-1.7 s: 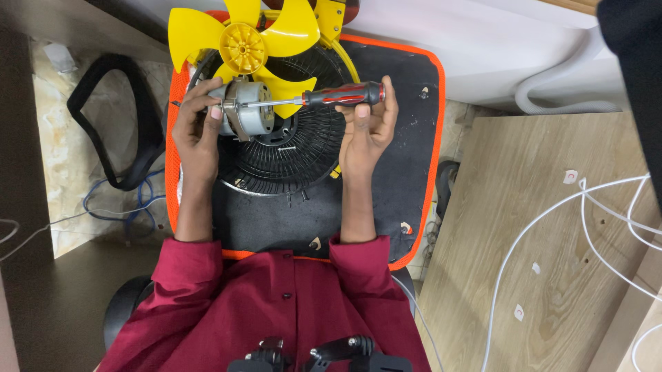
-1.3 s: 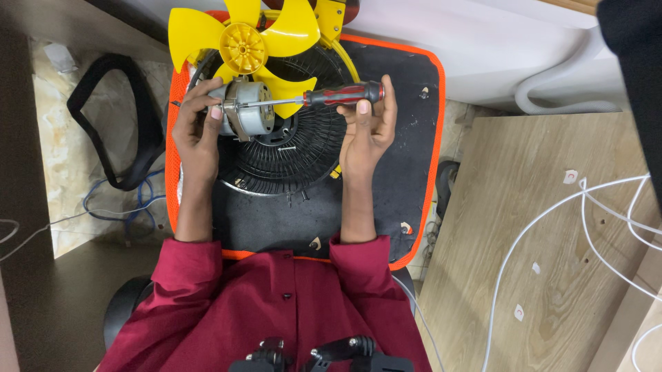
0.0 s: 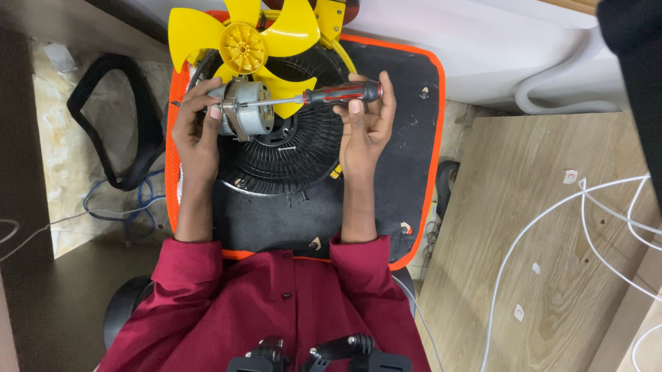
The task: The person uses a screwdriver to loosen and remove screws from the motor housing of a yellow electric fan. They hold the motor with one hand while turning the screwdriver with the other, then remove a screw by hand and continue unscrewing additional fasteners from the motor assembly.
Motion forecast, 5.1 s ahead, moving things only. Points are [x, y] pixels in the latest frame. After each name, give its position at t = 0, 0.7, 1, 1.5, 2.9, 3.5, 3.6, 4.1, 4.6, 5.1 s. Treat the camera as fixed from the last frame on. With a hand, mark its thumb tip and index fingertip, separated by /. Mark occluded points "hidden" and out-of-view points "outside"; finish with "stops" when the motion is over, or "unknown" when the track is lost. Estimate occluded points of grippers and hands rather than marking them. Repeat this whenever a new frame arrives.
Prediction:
red and black screwdriver: [322, 96] [322, 95] [322, 96] [322, 97] [344, 118] [324, 111] [321, 108] [346, 107] [332, 104] [327, 101]
right hand: [355, 101]/[382, 70] [356, 101]/[383, 73] [357, 101]/[386, 71] [358, 103]/[384, 71] [379, 112]/[410, 91] [323, 108]/[351, 74] [318, 110]/[348, 75] [365, 103]/[403, 87] [356, 104]/[390, 92] [350, 103]/[385, 91]

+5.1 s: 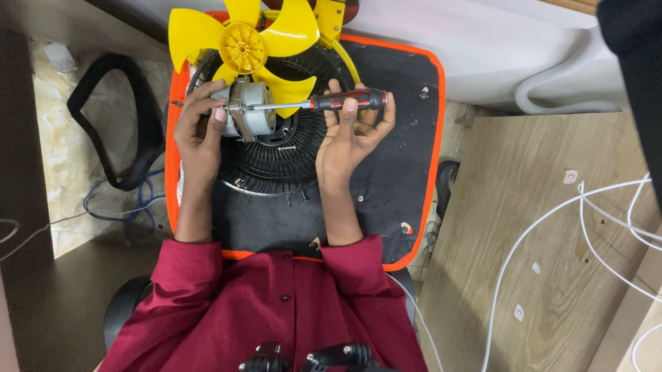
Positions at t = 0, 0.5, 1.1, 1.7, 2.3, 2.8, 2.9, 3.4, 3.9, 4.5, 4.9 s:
right hand: [350, 104]/[385, 92] [353, 104]/[388, 93] [357, 101]/[386, 84] [362, 97]/[385, 72] stops

